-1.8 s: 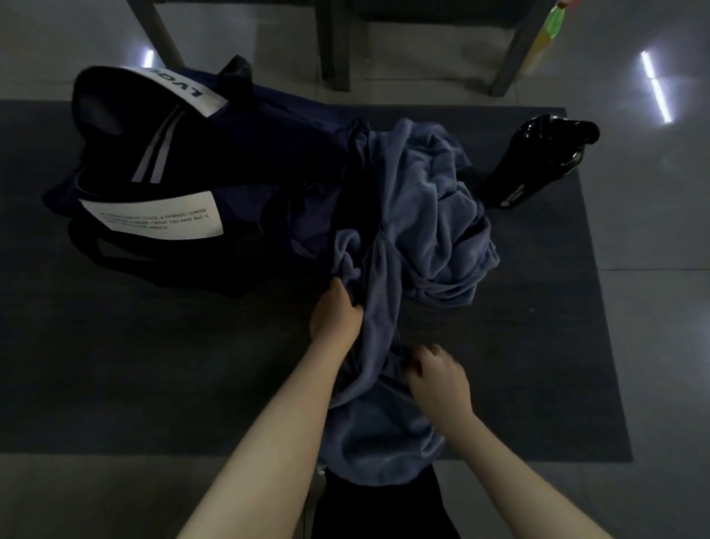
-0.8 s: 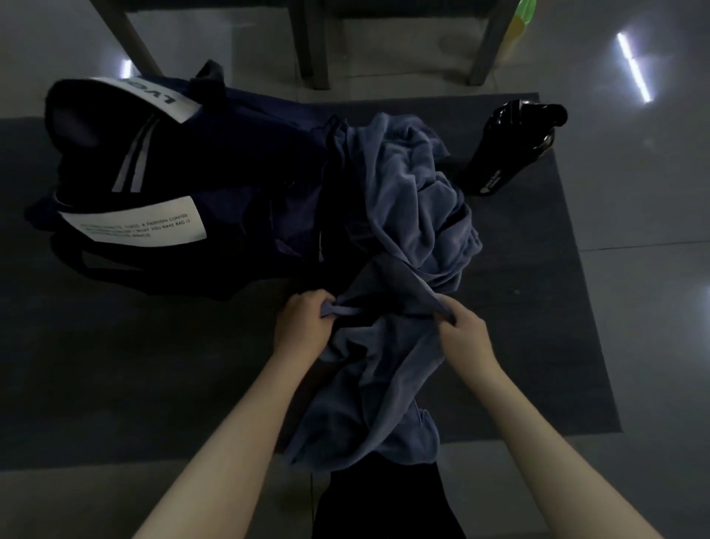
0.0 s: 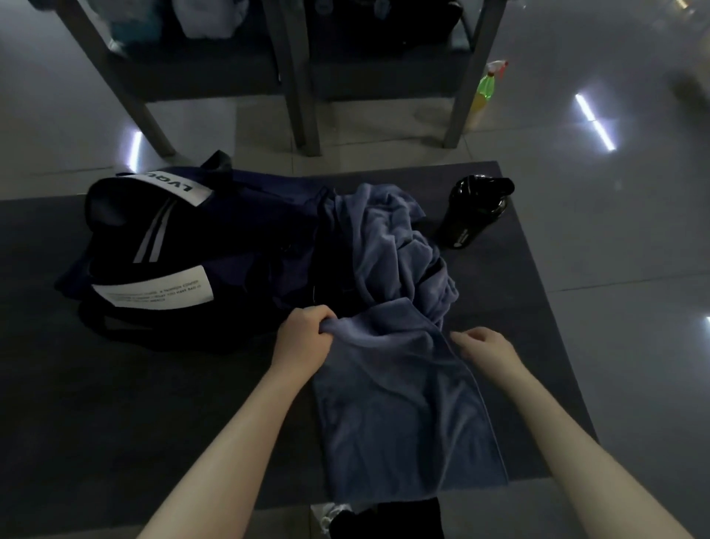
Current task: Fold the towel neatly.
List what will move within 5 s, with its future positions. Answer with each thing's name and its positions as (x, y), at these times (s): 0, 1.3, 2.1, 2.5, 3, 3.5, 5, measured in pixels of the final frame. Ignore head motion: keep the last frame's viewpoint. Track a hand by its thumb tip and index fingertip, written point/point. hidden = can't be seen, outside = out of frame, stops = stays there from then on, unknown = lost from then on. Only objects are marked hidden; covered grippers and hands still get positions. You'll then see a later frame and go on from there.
blue-gray towel: (399, 400) (425, 354) (420, 357) (422, 366) (438, 419) (443, 439) (438, 414)
left hand: (326, 326)/(335, 324) (368, 301)/(369, 281) (386, 408)/(372, 387) (392, 427)/(368, 391) (391, 449)/(376, 420) (367, 507)/(350, 494) (385, 456)/(381, 455)
right hand: (452, 336)/(456, 344) (461, 279)/(467, 272) (460, 375)/(469, 342) (473, 412)/(473, 377) (492, 455)/(486, 435) (512, 501)/(518, 479) (504, 436)/(502, 418)

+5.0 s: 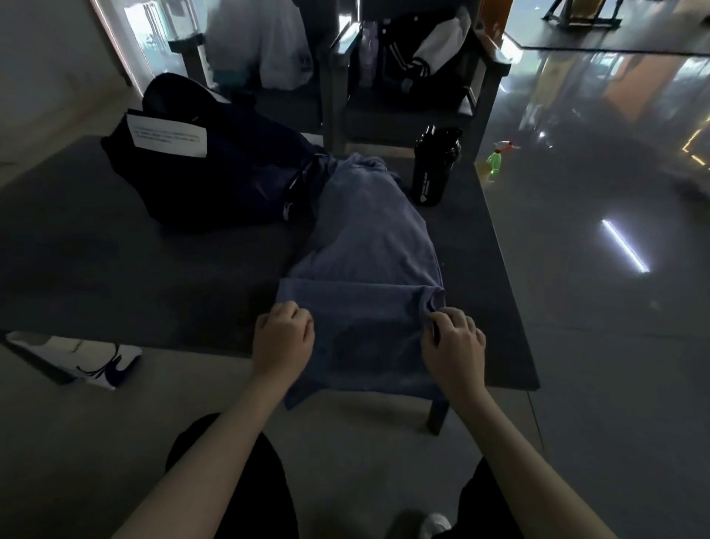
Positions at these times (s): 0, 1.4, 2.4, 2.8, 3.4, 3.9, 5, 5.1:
blue-gray towel: (366, 291) (368, 270) (363, 285) (368, 314) (372, 313) (369, 289) (362, 294) (362, 295)
left hand: (307, 321)/(304, 325) (303, 311)/(315, 317) (288, 309)/(290, 330) (280, 367)/(281, 385) (274, 338)/(283, 341) (280, 271)/(280, 292) (313, 335)/(301, 305) (310, 331)/(302, 307)
right hand: (429, 328)/(431, 318) (434, 319)/(428, 301) (467, 307)/(457, 309) (468, 360)/(471, 377) (496, 348)/(484, 348) (457, 266)/(450, 267) (415, 337)/(430, 311) (414, 334)/(428, 313)

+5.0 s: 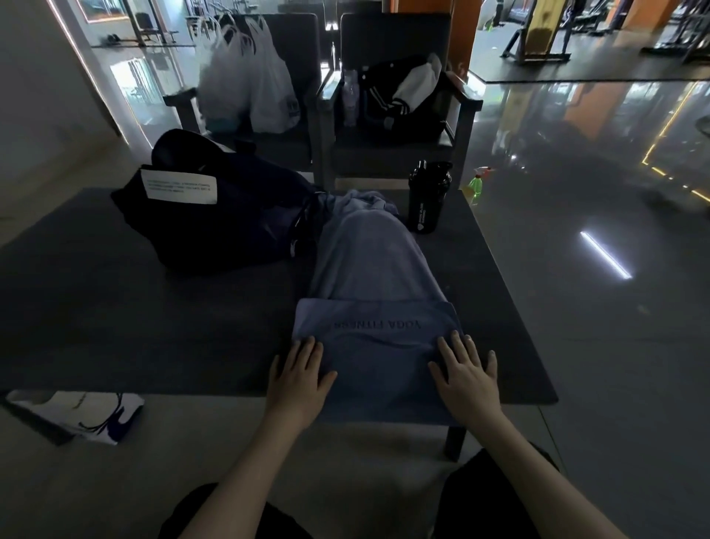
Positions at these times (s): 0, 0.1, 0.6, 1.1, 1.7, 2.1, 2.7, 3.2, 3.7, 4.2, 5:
blue-gray towel: (375, 322) (375, 323) (378, 327) (373, 310) (380, 312) (386, 344) (385, 361) stops
left hand: (332, 366)/(317, 338) (329, 363)/(318, 340) (325, 251)/(319, 246) (336, 219)/(343, 213) (329, 227)/(323, 227) (312, 280)/(315, 282) (305, 361)/(302, 361) (322, 390)/(322, 386) (315, 335)/(311, 322) (311, 320)/(308, 306) (288, 365)/(299, 366)
right hand: (431, 360)/(441, 333) (430, 357)/(440, 336) (427, 259)/(426, 258) (409, 241)/(398, 214) (431, 228)/(426, 227) (445, 285)/(439, 285) (479, 354)/(475, 360) (494, 375)/(488, 374) (461, 336)/(459, 331) (443, 308)/(434, 300) (469, 378)/(470, 370)

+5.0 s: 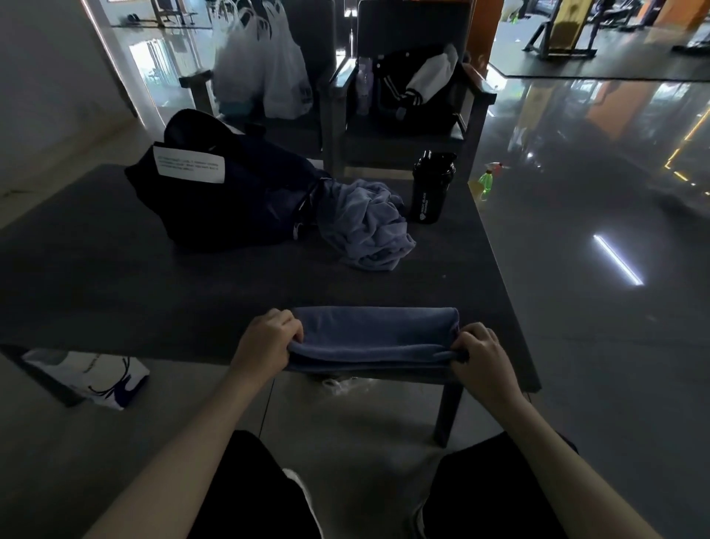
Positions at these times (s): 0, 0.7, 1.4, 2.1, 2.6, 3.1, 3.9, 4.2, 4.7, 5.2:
blue-gray towel: (375, 339) (377, 340) (385, 322) (405, 335) (410, 329) (416, 325) (420, 307) stops
left hand: (283, 338)/(294, 340) (339, 343)/(325, 312) (355, 353)/(345, 325) (336, 388)/(357, 348) (349, 385)/(359, 357) (385, 365)/(380, 355) (399, 301)/(387, 285) (393, 307)/(397, 285) (393, 311)/(394, 292) (368, 311)/(366, 292)
right hand: (456, 362)/(457, 355) (417, 342)/(426, 313) (432, 287)/(430, 285) (408, 407)/(394, 363) (409, 373)/(403, 365) (435, 338)/(435, 357) (443, 297)/(445, 309) (437, 293)/(440, 292) (422, 306)/(429, 283) (392, 333)/(402, 299)

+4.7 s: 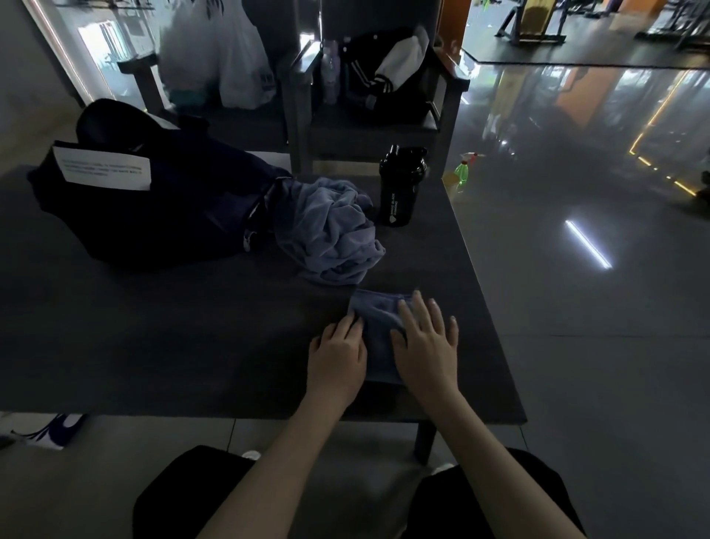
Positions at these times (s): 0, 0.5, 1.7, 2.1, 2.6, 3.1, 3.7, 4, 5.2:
blue-gray towel: (384, 333) (387, 330) (420, 241) stops
blue-gray towel: (333, 233) (333, 233) (333, 233) (333, 233) (338, 234) (332, 252) (318, 264) (316, 249) (396, 286)
left hand: (359, 336)/(360, 312) (330, 336)/(329, 312) (332, 338)/(330, 315) (333, 340)/(331, 315) (340, 257)/(330, 245) (327, 210)/(314, 239) (303, 258)/(290, 280) (321, 252)/(313, 270) (332, 270)/(332, 263)
right hand: (392, 329)/(399, 301) (357, 365)/(370, 321) (409, 265)/(418, 242) (380, 313)/(386, 295) (378, 312)/(385, 291) (380, 312)/(385, 291) (378, 293)/(388, 266) (316, 296)/(320, 248) (427, 284)/(413, 271)

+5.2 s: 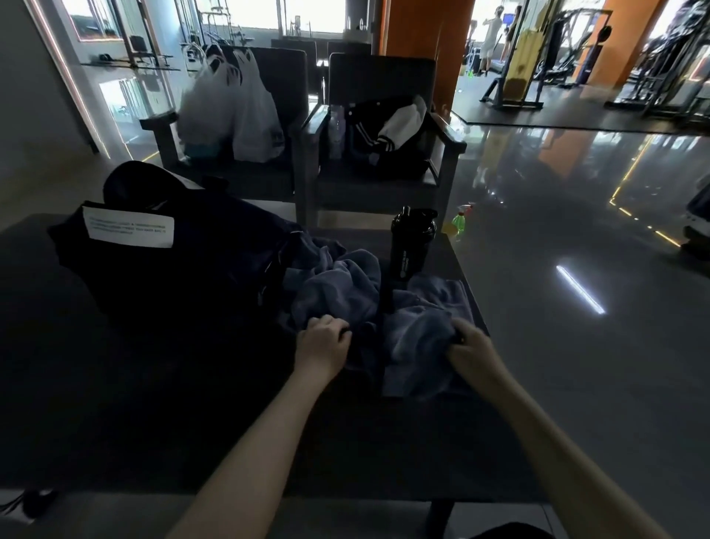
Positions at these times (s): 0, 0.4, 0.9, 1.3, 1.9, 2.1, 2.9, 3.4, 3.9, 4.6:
blue-gray towel: (413, 347) (415, 374) (393, 392) (372, 409) (378, 443) (374, 444) (378, 374) (376, 360) (382, 357) (371, 378)
left hand: (348, 329)/(346, 320) (384, 328)/(381, 343) (342, 324)/(353, 318) (305, 386)/(297, 403) (313, 377)/(300, 355) (312, 379)/(294, 362) (287, 266)/(292, 271) (330, 289)/(316, 258) (370, 414)/(365, 403) (288, 436)/(290, 404)
right hand: (447, 347)/(433, 333) (429, 445)/(415, 415) (445, 405)/(425, 406) (405, 371)/(397, 370) (403, 349)/(415, 361) (406, 364)/(418, 364) (455, 273)/(462, 280) (423, 294)/(424, 290) (437, 400)/(437, 384) (382, 508)/(389, 509)

